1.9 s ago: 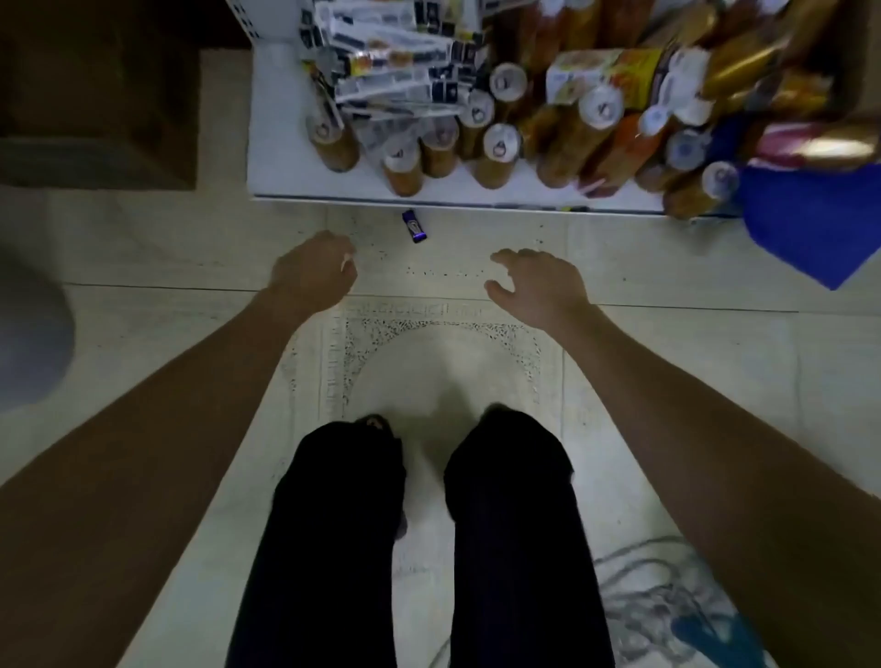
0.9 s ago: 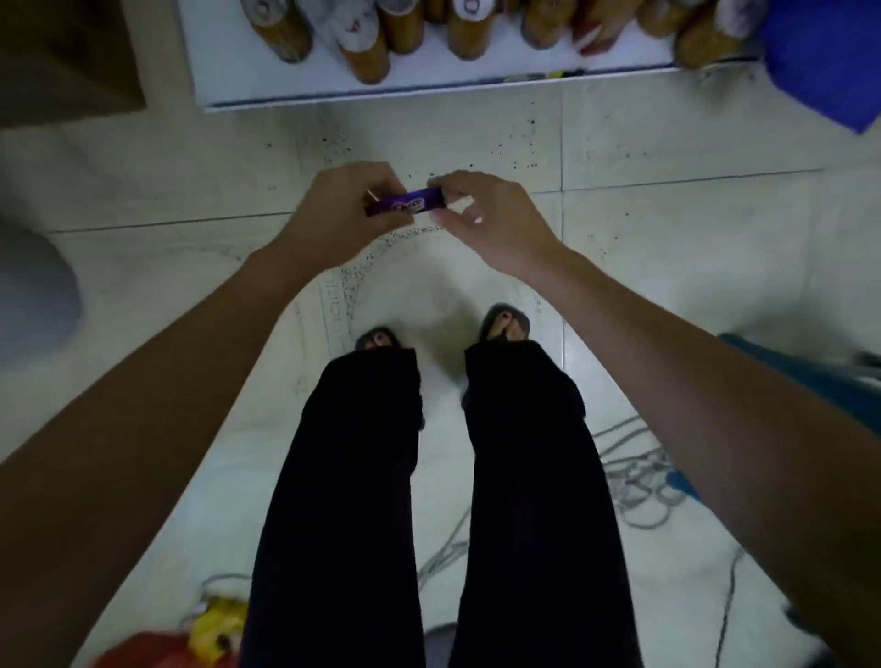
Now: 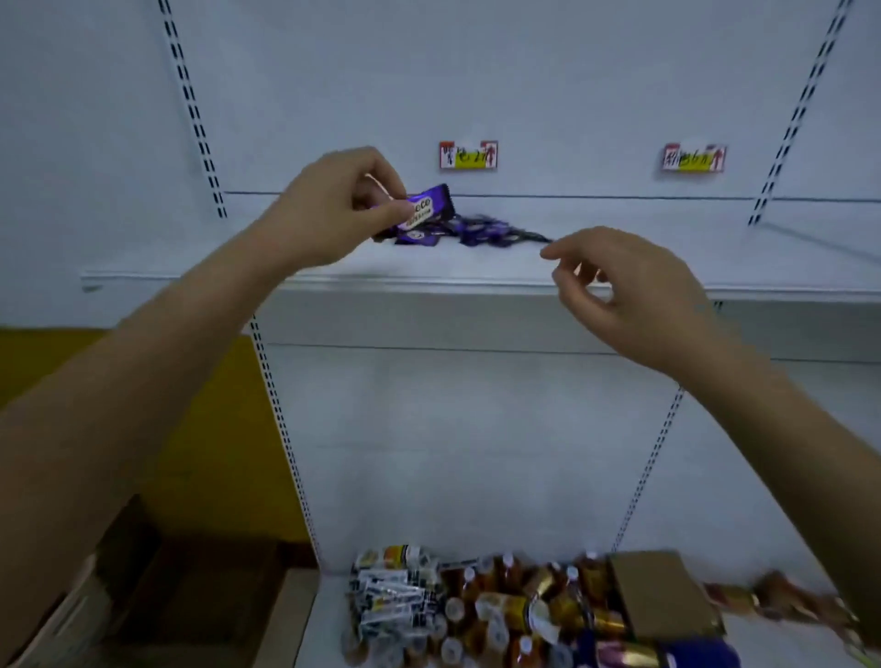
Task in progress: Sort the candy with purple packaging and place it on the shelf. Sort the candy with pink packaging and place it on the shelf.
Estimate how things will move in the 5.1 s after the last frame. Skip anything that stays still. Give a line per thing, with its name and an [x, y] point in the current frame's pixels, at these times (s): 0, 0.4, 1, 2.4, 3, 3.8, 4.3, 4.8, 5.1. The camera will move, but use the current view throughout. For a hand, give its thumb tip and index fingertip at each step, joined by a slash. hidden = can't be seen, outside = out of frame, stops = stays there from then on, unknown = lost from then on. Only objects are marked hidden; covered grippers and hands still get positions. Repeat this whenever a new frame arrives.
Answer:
small purple Choco candy packet: [421, 209] [442, 228] hidden hidden hidden hidden hidden hidden hidden
left hand: [412, 216]/[399, 211] [446, 228]/[432, 227] [696, 258]/[707, 221] outside outside outside outside outside outside
right hand: [560, 275]/[542, 258] [525, 244]/[521, 250] [704, 359]/[741, 312] outside outside outside outside outside outside

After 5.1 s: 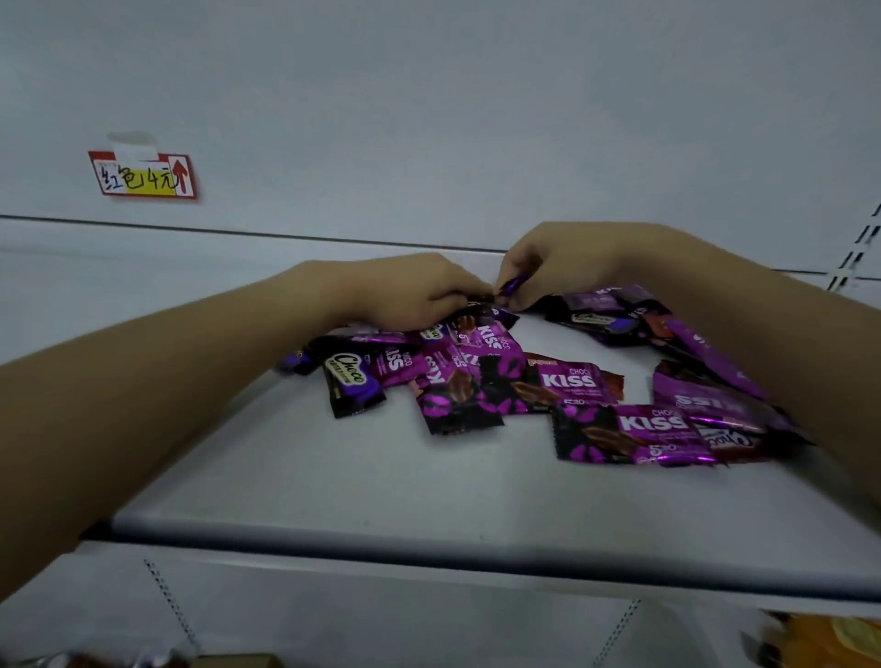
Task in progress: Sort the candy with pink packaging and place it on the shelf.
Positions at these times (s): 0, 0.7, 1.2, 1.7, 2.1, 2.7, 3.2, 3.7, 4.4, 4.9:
bunch of purple Choco candies: [513, 287] [575, 235] [532, 246] [447, 287] [449, 247] [460, 301] [665, 226] [723, 260] [766, 260] [654, 291]
bunch of purple Choco candies: hidden [445, 219] [374, 282] [372, 269] [317, 203] [361, 285] [457, 257] [582, 322] [573, 309] [464, 264]
left hand: [465, 303]/[497, 297] [443, 250]/[444, 246] [397, 344]/[369, 325] [404, 312]/[348, 295] [328, 239]/[349, 240] [372, 362]/[347, 328] [489, 294]/[445, 288] [581, 346]/[604, 325] [565, 335]/[595, 328] [463, 288]/[476, 289]
right hand: [506, 310]/[505, 308] [558, 268]/[574, 279] [507, 282]/[532, 273] [406, 347]/[463, 321] [426, 274]/[435, 287] [444, 346]/[473, 336] [614, 254]/[617, 262] [695, 301]/[723, 310] [736, 309]/[776, 309] [633, 319]/[645, 316]

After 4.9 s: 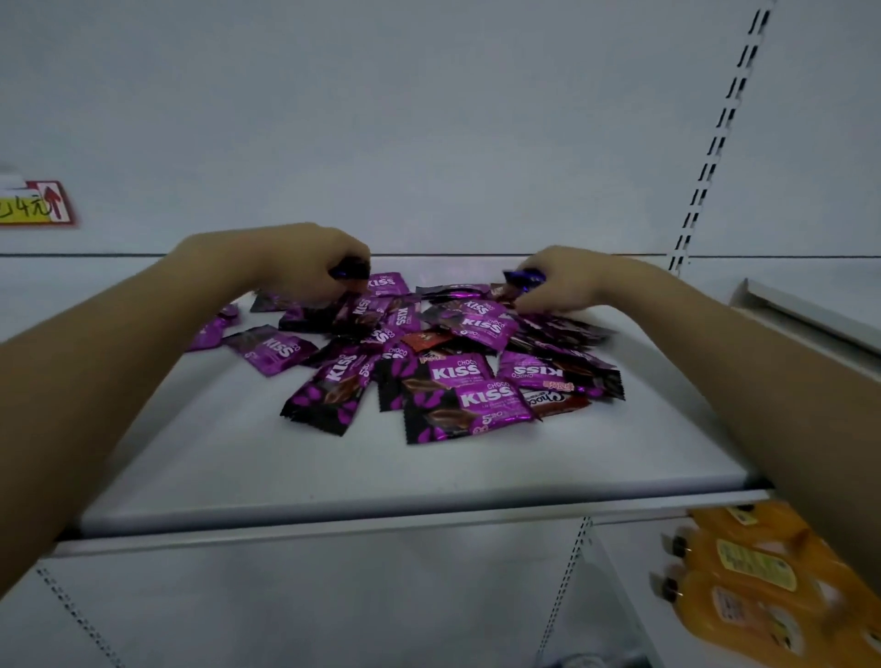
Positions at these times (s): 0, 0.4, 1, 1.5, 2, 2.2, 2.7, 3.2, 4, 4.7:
bunch of purple Choco candies: [523, 280] [465, 277] [514, 265] [544, 289] [520, 286] [493, 292] [534, 227] [410, 246] [365, 280] [454, 222]
bunch of purple Choco candies: [350, 269] [314, 267] [371, 297] [280, 273] [408, 288] [419, 316] [367, 219] [241, 274] [269, 270] [274, 263]
pink KISS candy packet: [468, 410] [468, 410] [468, 410] [468, 410] [468, 410] [477, 401] [482, 392] stops
pink KISS candy packet: [434, 377] [434, 377] [434, 377] [434, 377] [435, 378] [449, 365] [415, 239] [379, 344] stops
left hand: [351, 291]/[364, 291] [333, 332]/[342, 304] [405, 345]/[415, 327] [311, 331]/[295, 316] [434, 361]/[431, 332] [446, 382]/[451, 351] [411, 251]/[404, 248] [235, 314]/[268, 312] [278, 298]/[291, 289] [285, 308]/[270, 294]
right hand: [508, 306]/[521, 303] [425, 312]/[458, 314] [488, 311]/[525, 302] [523, 349]/[527, 317] [480, 332]/[543, 328] [461, 340]/[515, 330] [495, 240]/[492, 252] [399, 279]/[403, 264] [362, 312]/[347, 286] [440, 264]/[449, 256]

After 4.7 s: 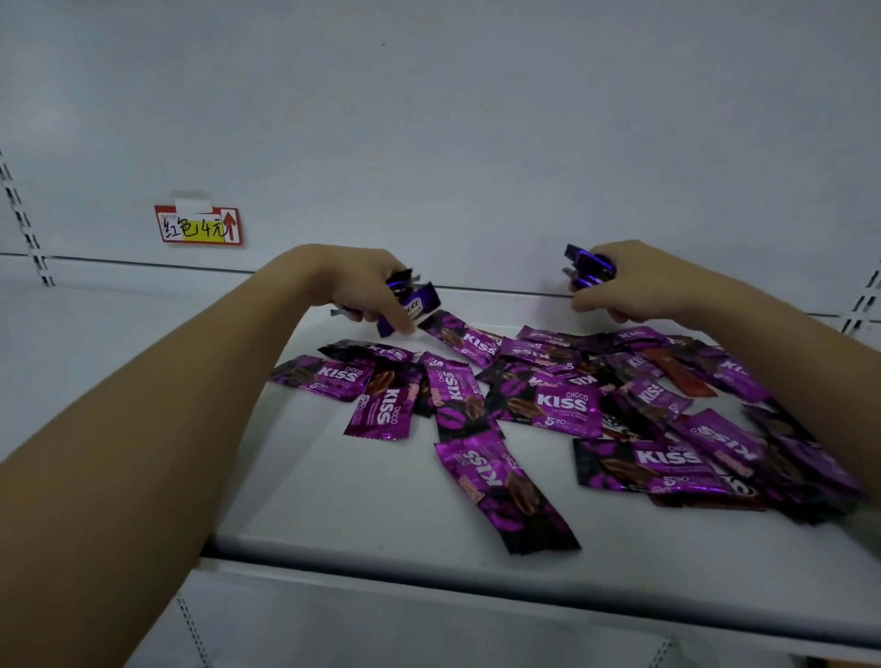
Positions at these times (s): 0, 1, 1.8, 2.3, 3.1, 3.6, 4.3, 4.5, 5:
bunch of purple Choco candies: [589, 266] [621, 325] [706, 283] [742, 294] [685, 328] [666, 315] [646, 302] [541, 356] [570, 323]
bunch of purple Choco candies: [406, 293] [388, 320] [521, 318] [494, 311] [507, 323] [511, 336] [521, 324] [386, 296] [438, 298]
pink KISS candy packet: [384, 404] [355, 388] [356, 392] [356, 392] [356, 392] [356, 392] [356, 392] [356, 392] [395, 391]
left hand: [411, 337]/[397, 322] [398, 396]/[383, 364] [547, 356]/[556, 340] [515, 362]/[510, 336] [522, 376]/[526, 350] [511, 366]/[516, 345] [547, 388]/[510, 355] [403, 365]/[375, 327] [476, 351]/[438, 332]
right hand: [570, 307]/[578, 299] [588, 376]/[638, 366] [666, 317]/[699, 320] [717, 340]/[758, 336] [667, 389]/[708, 377] [633, 371]/[651, 360] [603, 361]/[612, 338] [503, 405]/[486, 369] [548, 361]/[525, 333]

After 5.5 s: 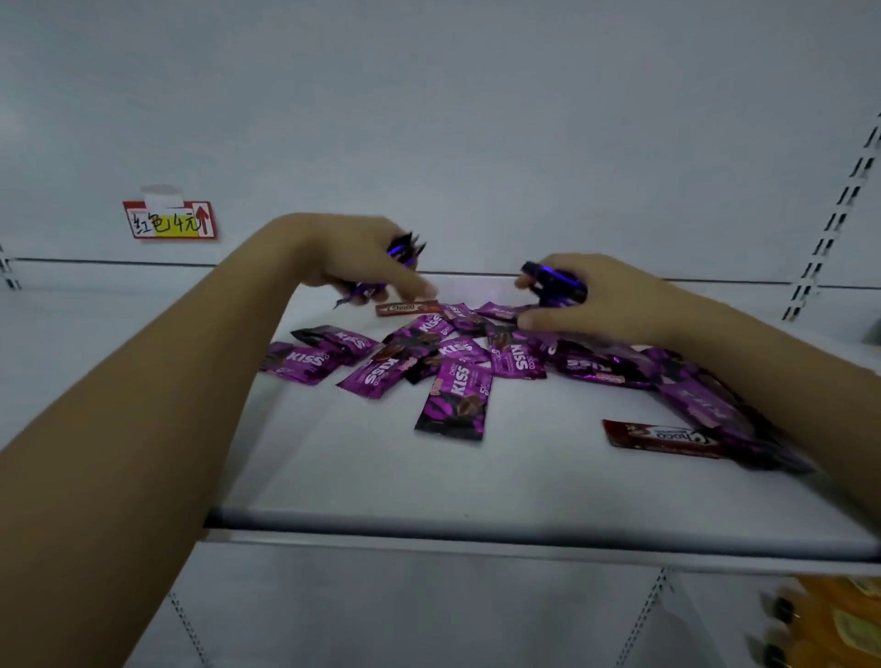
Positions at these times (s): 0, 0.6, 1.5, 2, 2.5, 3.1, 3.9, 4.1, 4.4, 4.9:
bunch of purple Choco candies: [555, 284] [528, 245] outside outside outside outside outside outside outside outside
bunch of purple Choco candies: [395, 258] [268, 260] hidden hidden hidden hidden outside outside outside outside
left hand: [437, 301]/[403, 291] [310, 284]/[265, 241] unknown
right hand: [514, 323]/[517, 297] [490, 295]/[473, 224] outside outside outside outside outside outside outside outside

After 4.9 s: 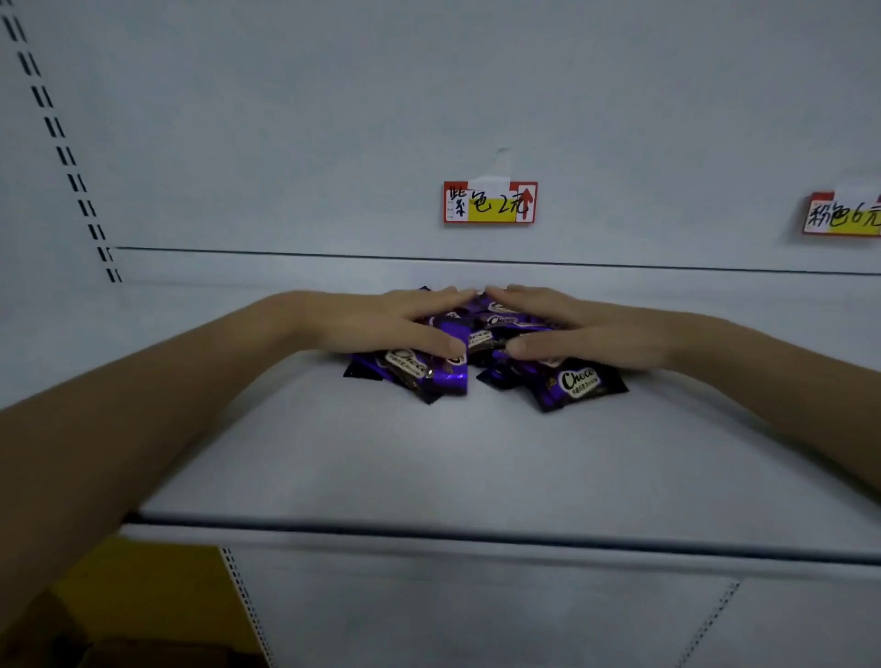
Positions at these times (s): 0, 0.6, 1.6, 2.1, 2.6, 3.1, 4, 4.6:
left hand: [465, 347]/[478, 295] [370, 262]/[377, 234] outside unknown
right hand: [502, 354]/[477, 303] [515, 348]/[537, 277] unknown

